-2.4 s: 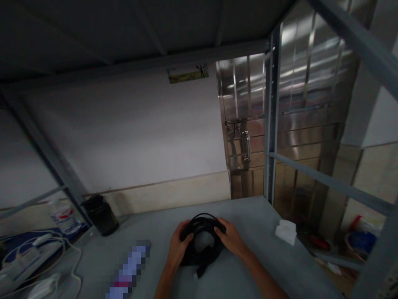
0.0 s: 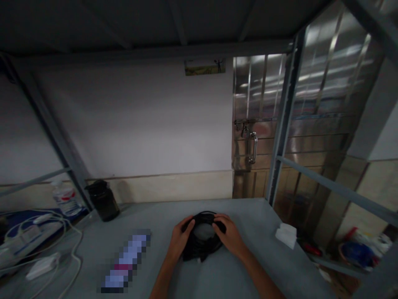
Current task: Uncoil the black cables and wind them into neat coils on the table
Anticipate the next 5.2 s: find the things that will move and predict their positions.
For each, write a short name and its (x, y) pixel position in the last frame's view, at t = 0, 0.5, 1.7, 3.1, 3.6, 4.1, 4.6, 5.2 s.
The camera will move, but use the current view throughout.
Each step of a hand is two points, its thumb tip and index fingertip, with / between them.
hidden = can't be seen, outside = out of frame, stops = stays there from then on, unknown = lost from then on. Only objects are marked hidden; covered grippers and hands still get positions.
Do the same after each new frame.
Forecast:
coiled black cable bundle: (203, 234) (205, 235) (205, 235) (205, 235) (205, 235) (205, 235) (204, 235) (222, 213)
right hand: (214, 223)/(213, 221) (231, 211)/(229, 216) (233, 210)/(231, 219) (232, 210)/(231, 220) (232, 210)/(231, 219) (232, 210)/(231, 219) (198, 255)/(203, 233) (211, 226)/(216, 218)

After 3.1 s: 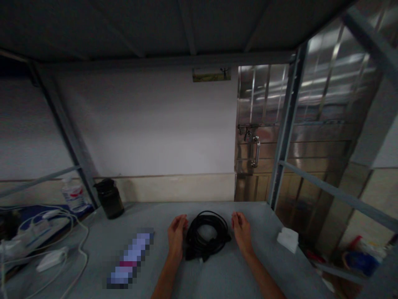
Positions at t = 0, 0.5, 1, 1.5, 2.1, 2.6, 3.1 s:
coiled black cable bundle: (208, 235) (208, 235) (208, 235) (206, 235) (224, 215) (220, 213) hidden
left hand: (186, 215)/(186, 218) (187, 215)/(186, 219) (187, 215)/(186, 219) (186, 216)/(186, 219) (186, 215)/(187, 219) (173, 217)/(175, 216) (173, 218)/(175, 215)
right hand: (234, 212)/(233, 221) (234, 212)/(233, 221) (235, 212)/(233, 221) (201, 254)/(206, 233) (213, 228)/(218, 219) (225, 202)/(227, 209) unknown

